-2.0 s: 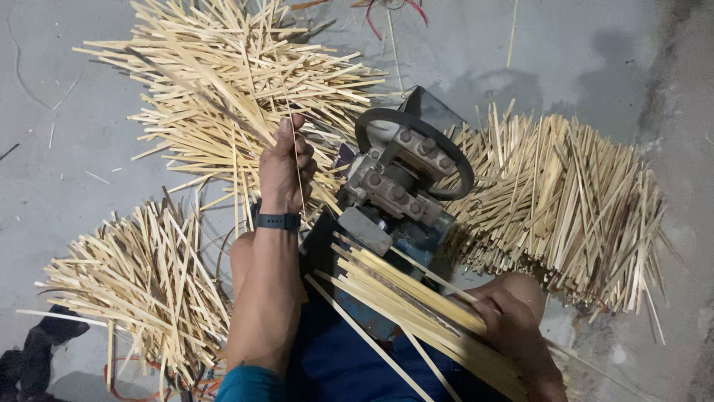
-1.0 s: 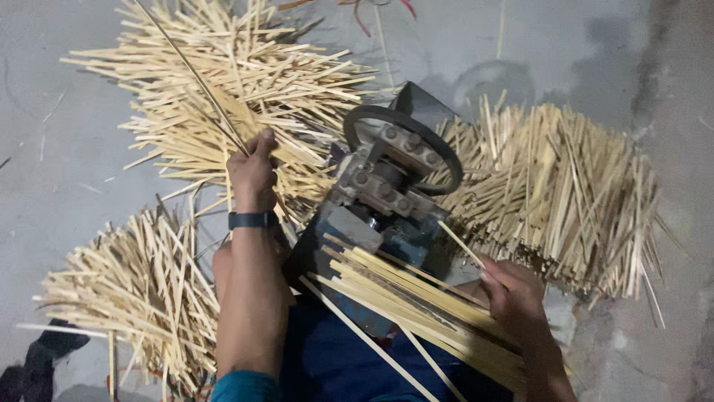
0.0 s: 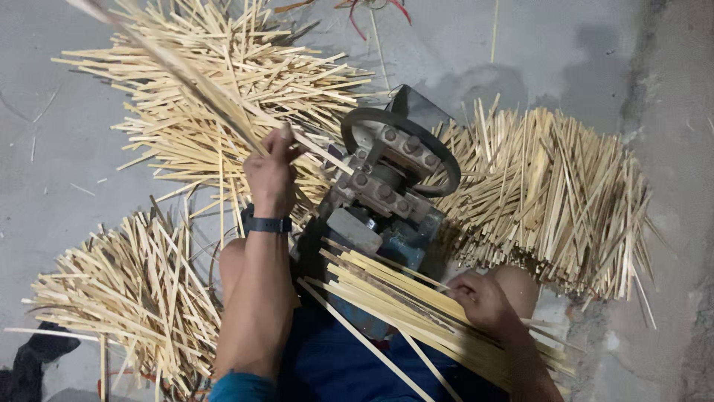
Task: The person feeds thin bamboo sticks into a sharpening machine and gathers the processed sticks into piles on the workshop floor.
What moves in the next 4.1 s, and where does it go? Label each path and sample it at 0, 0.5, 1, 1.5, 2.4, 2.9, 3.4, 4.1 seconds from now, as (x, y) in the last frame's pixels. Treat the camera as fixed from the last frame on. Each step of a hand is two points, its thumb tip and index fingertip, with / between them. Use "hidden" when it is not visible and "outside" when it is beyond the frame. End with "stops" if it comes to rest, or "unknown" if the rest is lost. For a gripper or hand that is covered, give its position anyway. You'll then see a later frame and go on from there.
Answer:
bunch of thin bamboo sticks: (206, 95) (189, 119) (222, 104) (193, 112) (231, 118) (225, 104) (390, 116) (248, 93)
thin bamboo stick: (279, 126) (240, 122) hidden hidden hidden hidden hidden hidden
thin bamboo stick: hidden (492, 264) (278, 119) (257, 131) hidden hidden hidden hidden
thin bamboo stick: hidden hidden hidden (489, 304) (419, 221) hidden hidden hidden
thin bamboo stick: hidden hidden hidden hidden hidden hidden (488, 248) (271, 90)
left hand: (283, 129)/(291, 132) (242, 125)/(240, 127) (299, 133)/(303, 129) (247, 127)/(266, 128) (300, 139)/(301, 144) (306, 134)/(313, 128) (344, 168)/(337, 163) (313, 138)/(310, 137)
right hand: (449, 291)/(449, 288) (469, 253)/(464, 244) (441, 292)/(439, 282) (461, 298)/(463, 293) (459, 249)/(461, 238) (464, 266)/(472, 246) (502, 260)/(495, 260) (458, 241)/(458, 234)

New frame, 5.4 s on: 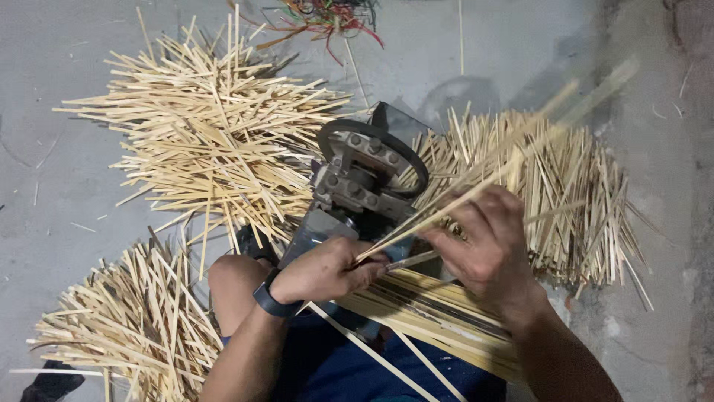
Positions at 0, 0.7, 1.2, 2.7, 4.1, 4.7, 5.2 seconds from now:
bunch of thin bamboo sticks: (457, 203) (155, 141) (259, 125) (236, 130) (236, 128) (194, 143) (191, 128)
thin bamboo stick: (480, 238) (504, 272) (399, 220) hidden hidden hidden hidden
thin bamboo stick: hidden hidden hidden hidden (397, 220) (252, 155) (265, 151)
thin bamboo stick: hidden hidden hidden hidden hidden (474, 293) (502, 272)
left hand: (381, 273)/(387, 270) (193, 164)/(217, 168) (299, 156)/(305, 160) (299, 163)/(303, 163) (302, 158)/(304, 161) (239, 143)/(258, 140) (256, 144)/(273, 148)
right hand: (417, 233)/(416, 224) (487, 272)/(487, 263) (449, 269)/(451, 258) (451, 291)/(457, 284) (435, 243)/(437, 236) (456, 296)/(455, 291) (492, 267)/(491, 262)

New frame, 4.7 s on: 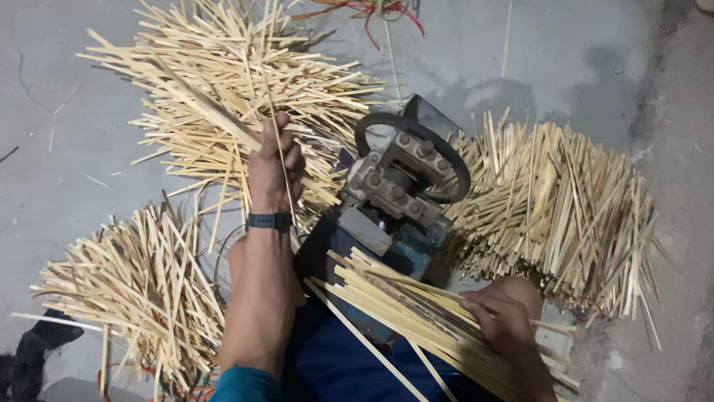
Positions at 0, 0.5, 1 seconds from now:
bunch of thin bamboo sticks: (218, 114) (216, 98) (261, 109)
thin bamboo stick: (277, 134) (291, 132) (309, 94)
thin bamboo stick: (485, 304) (518, 287) (358, 172)
left hand: (264, 120)/(285, 119) (283, 123)/(299, 129) (323, 139)/(323, 148)
right hand: (466, 305)/(465, 299) (508, 280)/(507, 275) (463, 257)/(463, 251)

